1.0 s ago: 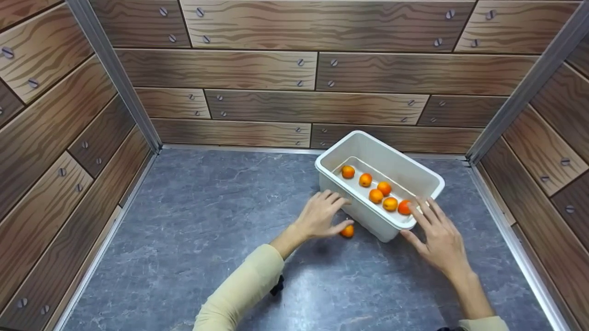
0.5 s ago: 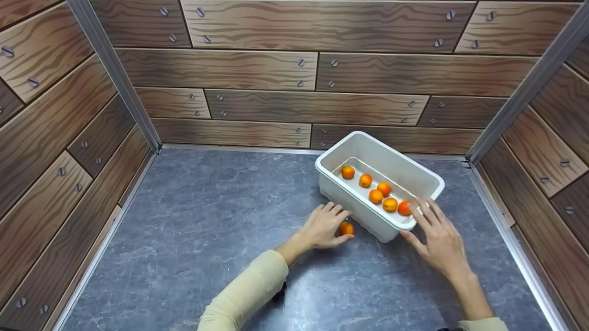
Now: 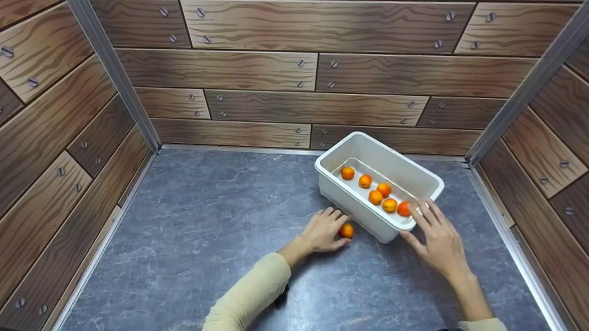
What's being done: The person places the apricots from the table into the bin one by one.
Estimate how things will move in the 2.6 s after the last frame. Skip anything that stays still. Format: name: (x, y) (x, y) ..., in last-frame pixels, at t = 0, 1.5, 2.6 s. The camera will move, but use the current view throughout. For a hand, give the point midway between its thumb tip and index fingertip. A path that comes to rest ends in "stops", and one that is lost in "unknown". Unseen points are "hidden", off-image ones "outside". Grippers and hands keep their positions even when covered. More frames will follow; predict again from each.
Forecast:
small orange apricot: (346, 231) (344, 212) (364, 185)
left hand: (357, 232) (352, 215) (371, 191)

